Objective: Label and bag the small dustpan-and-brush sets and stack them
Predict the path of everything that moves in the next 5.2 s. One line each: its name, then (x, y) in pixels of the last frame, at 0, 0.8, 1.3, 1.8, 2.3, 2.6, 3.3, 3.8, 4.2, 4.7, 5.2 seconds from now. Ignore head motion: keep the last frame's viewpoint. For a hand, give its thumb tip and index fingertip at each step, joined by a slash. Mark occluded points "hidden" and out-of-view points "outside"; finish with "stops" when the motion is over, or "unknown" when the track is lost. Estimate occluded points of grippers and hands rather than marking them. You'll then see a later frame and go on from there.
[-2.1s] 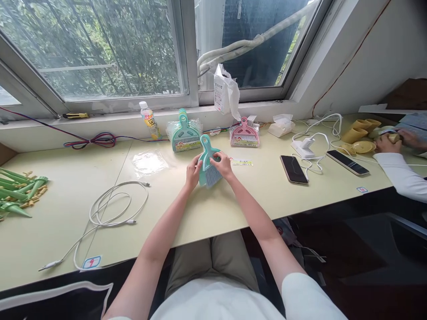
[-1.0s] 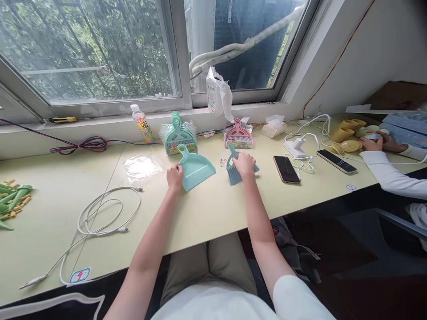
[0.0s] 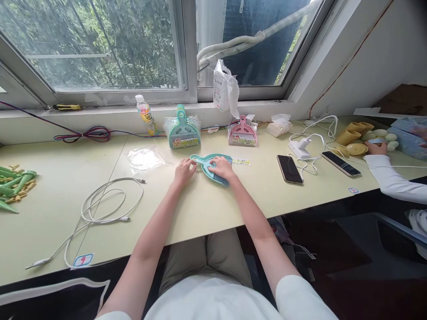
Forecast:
teal dustpan: (214, 169) (212, 170) (214, 172) (215, 173) (214, 169) (208, 164) (188, 154) (194, 157) (194, 157) (195, 156) (198, 153)
small teal brush: (213, 167) (210, 169) (212, 170) (213, 172) (213, 168) (207, 166) (190, 154) (193, 155) (194, 155) (196, 154) (199, 151)
colorful paper label: (241, 162) (241, 162) (241, 162) (241, 162) (241, 162) (241, 162) (228, 153) (204, 160) (201, 162) (202, 158) (206, 155)
left hand: (195, 167)/(196, 166) (189, 166)/(195, 157) (193, 165)/(199, 164) (194, 168)/(200, 168) (193, 166)/(199, 163) (202, 163)/(202, 155) (187, 157)/(186, 153) (195, 163)/(193, 152) (193, 165)/(191, 154) (195, 165)/(192, 153) (164, 155)/(163, 152)
right hand: (209, 167)/(210, 164) (204, 167)/(204, 166) (206, 168)/(205, 159) (207, 168)/(205, 163) (206, 167)/(204, 162) (206, 158)/(206, 153) (224, 154)/(224, 150) (195, 170)/(197, 154) (200, 163)/(205, 148) (203, 161)/(204, 158) (209, 159)/(209, 156)

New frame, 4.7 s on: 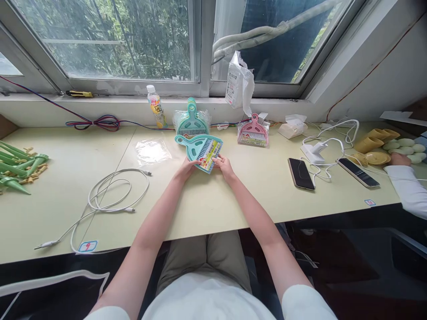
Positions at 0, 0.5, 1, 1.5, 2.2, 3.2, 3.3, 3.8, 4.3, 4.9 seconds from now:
teal dustpan: (203, 151) (206, 148) (209, 148) (209, 147) (207, 148) (202, 150) (205, 148) (193, 160) (199, 150) (203, 148)
small teal brush: (204, 149) (207, 147) (209, 147) (209, 145) (207, 147) (203, 148) (205, 146) (194, 158) (198, 148) (203, 146)
colorful paper label: (210, 155) (215, 152) (218, 152) (217, 149) (217, 151) (209, 153) (212, 152) (203, 160) (206, 155) (211, 152)
clear plastic bag: (153, 150) (153, 150) (153, 150) (142, 130) (156, 128) (174, 133) (170, 132) (155, 131) (160, 129) (172, 133)
left hand: (202, 161)/(200, 149) (171, 148)/(170, 145) (157, 162)/(159, 155) (146, 154)/(149, 144) (160, 152)/(164, 141) (177, 153)/(183, 143) (174, 152)/(181, 143) (157, 152)/(155, 138) (166, 152)/(146, 140) (161, 143)/(162, 139)
right hand: (210, 157)/(211, 154) (217, 155)/(217, 153) (219, 155)/(219, 152) (219, 155)/(220, 152) (221, 155)/(218, 150) (211, 157)/(213, 155) (213, 156)/(214, 154) (206, 161)/(207, 158) (208, 158)/(210, 156) (210, 157)/(213, 155)

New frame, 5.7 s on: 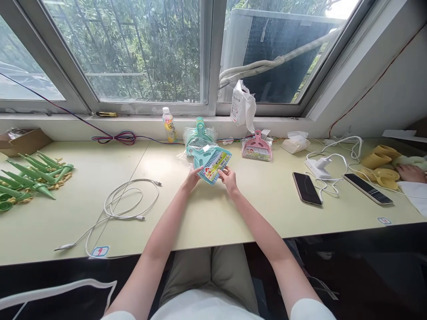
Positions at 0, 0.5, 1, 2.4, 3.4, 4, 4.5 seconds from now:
teal dustpan: (211, 162) (213, 160) (218, 159) (209, 171) (202, 173) (215, 158) (222, 160)
small teal brush: (211, 160) (213, 158) (218, 157) (209, 167) (200, 171) (215, 156) (222, 158)
colorful paper label: (216, 166) (219, 165) (223, 163) (216, 173) (213, 171) (220, 165) (225, 167)
clear plastic bag: (197, 155) (202, 155) hidden (198, 169) (194, 176) (212, 158) (221, 159)

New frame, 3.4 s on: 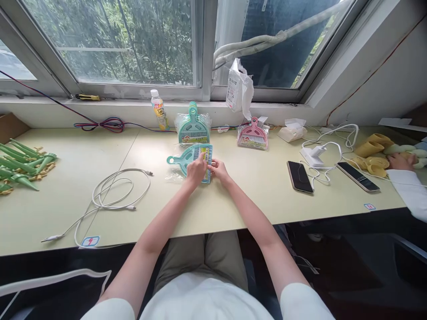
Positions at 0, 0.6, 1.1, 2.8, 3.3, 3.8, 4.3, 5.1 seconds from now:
teal dustpan: (194, 163) (208, 147) (216, 148) (211, 156) (212, 151) (197, 142) (191, 131) (193, 130)
small teal brush: (192, 160) (208, 145) (216, 146) (211, 154) (212, 149) (197, 140) (192, 129) (193, 129)
colorful paper label: (206, 161) (213, 154) (218, 156) (211, 165) (212, 161) (198, 152) (193, 141) (193, 142)
clear plastic bag: (186, 166) (205, 146) (214, 148) (211, 157) (212, 153) (197, 144) (191, 132) (193, 131)
left hand: (204, 162)/(205, 154) (208, 156)/(193, 146) (208, 156)/(211, 155) (203, 161)/(205, 160) (203, 160)/(198, 150) (186, 151)/(185, 149) (179, 142)/(180, 139) (174, 137)/(171, 135)
right hand: (204, 165)/(206, 162) (214, 157)/(217, 157) (218, 158)/(221, 157) (220, 157)/(223, 156) (221, 157)/(222, 156) (209, 152)/(212, 151) (206, 142)/(208, 138) (228, 134)/(229, 134)

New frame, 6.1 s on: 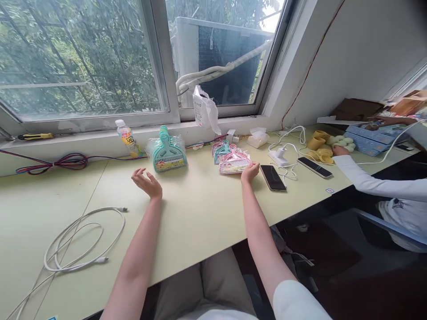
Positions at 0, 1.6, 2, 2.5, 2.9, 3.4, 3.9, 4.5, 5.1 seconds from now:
pink dustpan and brush set: (234, 161) (178, 177) (182, 176) (183, 179) (185, 185) (190, 184) (195, 172) (202, 165) (206, 163)
colorful paper label: (235, 168) (184, 186) (188, 182) (190, 183) (193, 186) (199, 184) (202, 174) (207, 171) (211, 169)
clear plastic bag: (234, 163) (179, 178) (183, 178) (184, 182) (184, 188) (171, 198) (169, 187) (175, 171) (175, 164)
left hand: (148, 174)/(147, 169) (166, 175)/(167, 168) (167, 176)/(172, 172) (159, 174)/(162, 175) (150, 174)/(152, 170) (161, 180)/(159, 180) (169, 190)/(172, 185) (192, 187)/(194, 189) (195, 186)/(197, 190)
right hand: (253, 164)/(251, 161) (184, 194)/(188, 195) (193, 180)/(198, 176) (194, 181)/(196, 173) (196, 185)/(194, 177) (203, 182)/(199, 174) (207, 173)/(208, 168) (211, 171)/(215, 170) (214, 170)/(218, 168)

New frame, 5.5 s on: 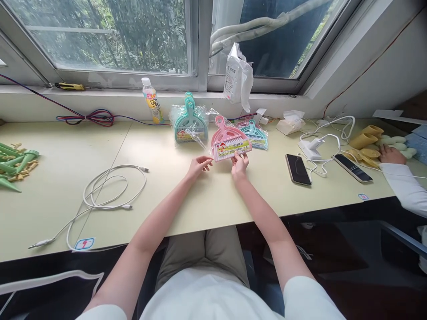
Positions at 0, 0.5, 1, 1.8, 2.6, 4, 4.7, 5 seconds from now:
pink dustpan and brush set: (228, 141) (225, 141) (227, 141) (228, 142) (211, 155) (202, 152) (214, 165) (213, 164)
colorful paper label: (233, 148) (229, 148) (231, 149) (232, 150) (221, 157) (243, 167) stops
clear plastic bag: (197, 138) (194, 141) (197, 138) (197, 136) (149, 135) (149, 150) stops
left hand: (213, 159)/(213, 160) (213, 157)/(210, 163) (213, 156)/(211, 162) (213, 158)/(209, 160) (147, 149)/(142, 145) (189, 147)/(191, 142) (209, 155)/(213, 151) (207, 155)/(208, 150)
right hand: (238, 148)/(240, 148) (233, 151)/(237, 149) (234, 151)/(239, 149) (235, 153)/(237, 149) (225, 154)/(226, 149) (249, 144)/(249, 141) (215, 156)/(218, 158) (212, 156)/(215, 156)

